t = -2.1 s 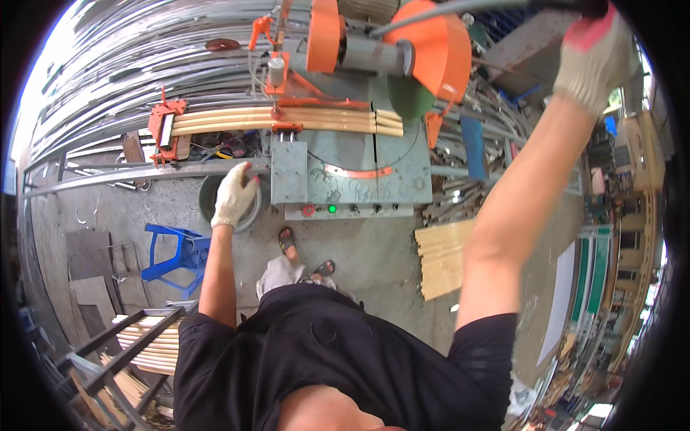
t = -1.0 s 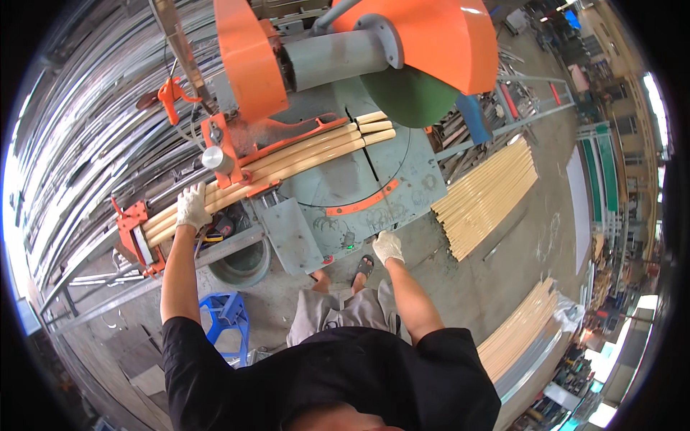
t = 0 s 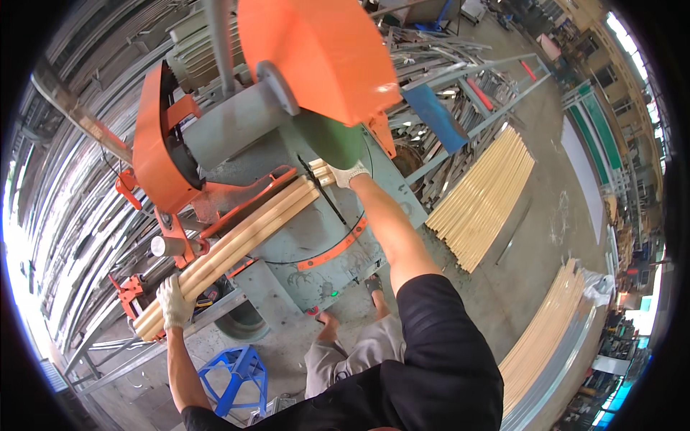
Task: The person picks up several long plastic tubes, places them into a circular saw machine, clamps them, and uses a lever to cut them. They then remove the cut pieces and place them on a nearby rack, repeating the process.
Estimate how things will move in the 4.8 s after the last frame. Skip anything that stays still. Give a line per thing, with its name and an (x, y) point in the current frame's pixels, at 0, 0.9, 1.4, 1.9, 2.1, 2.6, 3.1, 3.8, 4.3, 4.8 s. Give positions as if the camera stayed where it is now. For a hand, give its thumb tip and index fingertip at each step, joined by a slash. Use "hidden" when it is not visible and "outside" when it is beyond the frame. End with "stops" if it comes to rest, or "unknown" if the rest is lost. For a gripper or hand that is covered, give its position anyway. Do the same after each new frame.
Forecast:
bundle of cut beige tubes: (224, 252) outside outside outside outside outside hidden hidden hidden hidden
left hand: (190, 301)/(176, 279) outside outside outside outside outside outside (346, 368)/(347, 364) (376, 303)/(377, 304) (416, 303)/(410, 305)
right hand: (337, 174)/(328, 159) (403, 186)/(399, 173) (410, 301)/(405, 293) (390, 341)/(388, 333) (345, 362)/(347, 356) (360, 386)/(361, 378) (393, 377)/(393, 368) (464, 379)/(462, 382) (460, 360)/(457, 362) (475, 295)/(472, 294)

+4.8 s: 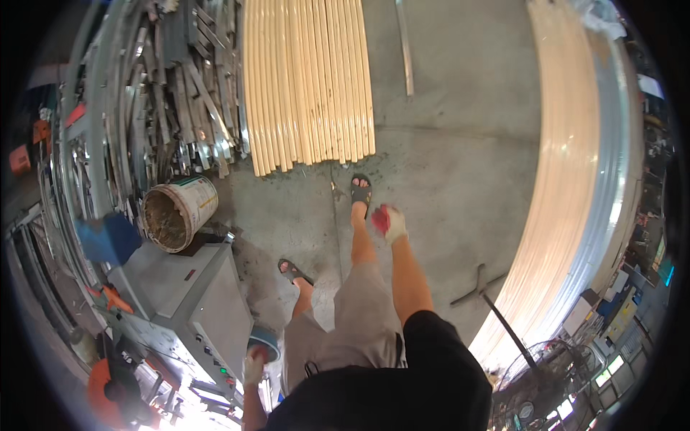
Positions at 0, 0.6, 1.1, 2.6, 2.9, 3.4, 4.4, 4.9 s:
bundle of long beige tubes: (361, 70) (358, 105) (404, 70) (72, 365) outside outside (173, 376) (177, 383)
left hand: (265, 358)/(267, 356) (290, 367)/(289, 364) (313, 201)/(315, 198) outside outside outside (186, 398)/(181, 392) (224, 415)/(220, 413)
right hand: (382, 207)/(380, 205) (368, 152)/(361, 152) (405, 172)/(398, 171) unknown

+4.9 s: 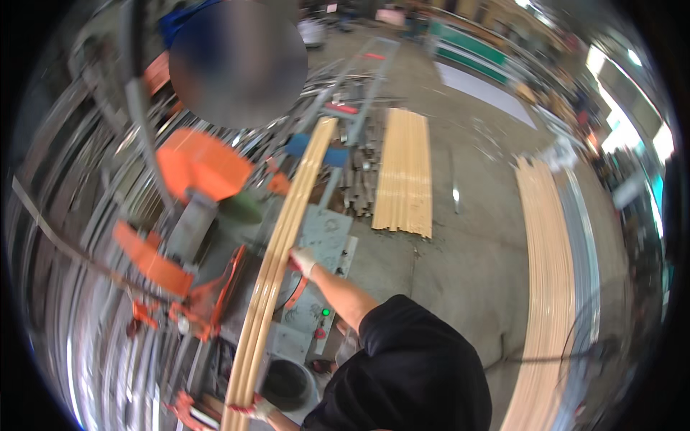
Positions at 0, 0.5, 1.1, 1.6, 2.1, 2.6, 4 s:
bundle of long beige tubes: (274, 269) (258, 302) (251, 300) (238, 302) stops
left hand: (234, 390)/(219, 390) (222, 373)/(223, 366) (213, 367)/(214, 366) (209, 370)/(213, 368) (210, 373)/(213, 372) (207, 370)/(211, 368) (218, 341)/(215, 348)
right hand: (288, 250)/(285, 254) (289, 223)/(286, 225) (284, 242)/(285, 240) (332, 288)/(338, 287) (348, 292)/(347, 288) (352, 292)/(355, 283) (350, 292)/(357, 289)

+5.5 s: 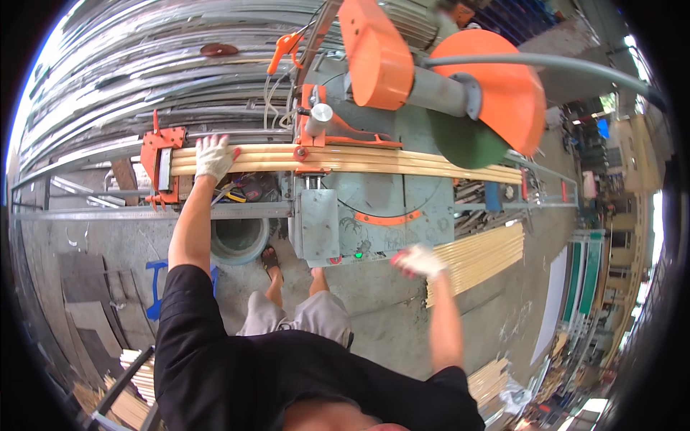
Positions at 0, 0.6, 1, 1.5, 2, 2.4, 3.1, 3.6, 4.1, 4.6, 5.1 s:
bundle of long beige tubes: (350, 159) (466, 170) stops
orange circular saw head with lever: (466, 95) (504, 129) (517, 204) (505, 210) (498, 202) (483, 201) (465, 191) (460, 193) (457, 190) (452, 177) (505, 147)
left hand: (236, 150)/(225, 136) (237, 320)/(228, 315) (342, 312)/(343, 296) (516, 357)/(527, 340) (508, 359)/(521, 342) (507, 357)/(521, 348) (501, 360)/(513, 353) (491, 358)/(504, 351) (482, 359)/(494, 352) (469, 363)/(482, 351) (310, 244)/(300, 230)

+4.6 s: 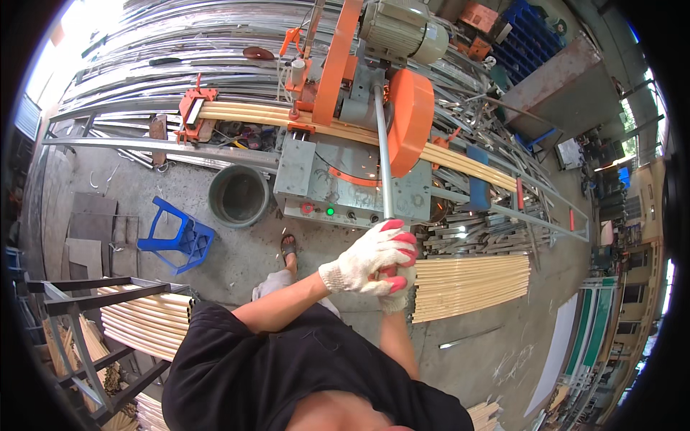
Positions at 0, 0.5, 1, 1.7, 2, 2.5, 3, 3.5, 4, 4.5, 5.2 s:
bundle of cut beige tubes: hidden (284, 109) (284, 124) (292, 128) (285, 125) (216, 251) (191, 263) (224, 374) (148, 355) (135, 337) hidden
orange circular saw head with lever: (390, 114) (401, 61) (407, 57) stops
left hand: (396, 282)/(409, 261) (276, 162)/(272, 153) (248, 122)/(255, 104) (248, 128)/(259, 110) (245, 126)/(253, 112) (191, 304)/(179, 291) (202, 264)/(196, 259) (270, 401)/(261, 405) (182, 355)/(184, 365) (167, 334)/(164, 343) (188, 336)/(178, 341)
right hand: (382, 259)/(391, 245) outside (472, 30)/(463, 44) (349, 227)/(355, 236) (354, 238)/(363, 245) (366, 274)/(372, 275) (374, 289)/(379, 289) (364, 289)/(368, 288) (281, 255)/(285, 253) (278, 273)/(285, 274) (331, 302)/(338, 306)

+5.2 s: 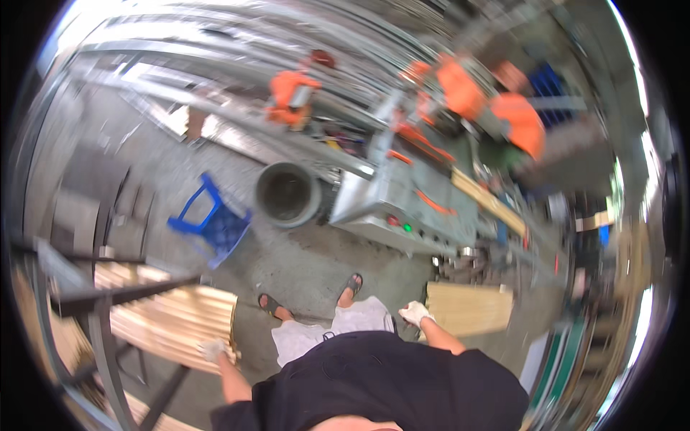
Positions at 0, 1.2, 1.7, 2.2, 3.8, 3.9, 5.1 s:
bundle of long beige tubes: (491, 203) (494, 206) (442, 172) (395, 136) (388, 137) (390, 136) (401, 141)
left hand: (219, 337)/(202, 341) (465, 198)/(468, 188) (399, 164)/(404, 150) (341, 125)/(347, 113) (361, 140)/(369, 120) (363, 135)/(369, 121) (358, 133)/(367, 118)
right hand: (402, 310)/(405, 315) (421, 335)/(416, 339) (410, 308)/(407, 313) (407, 294)/(406, 299) (401, 265)/(399, 267) (402, 268)/(399, 270) (425, 246)/(430, 246)

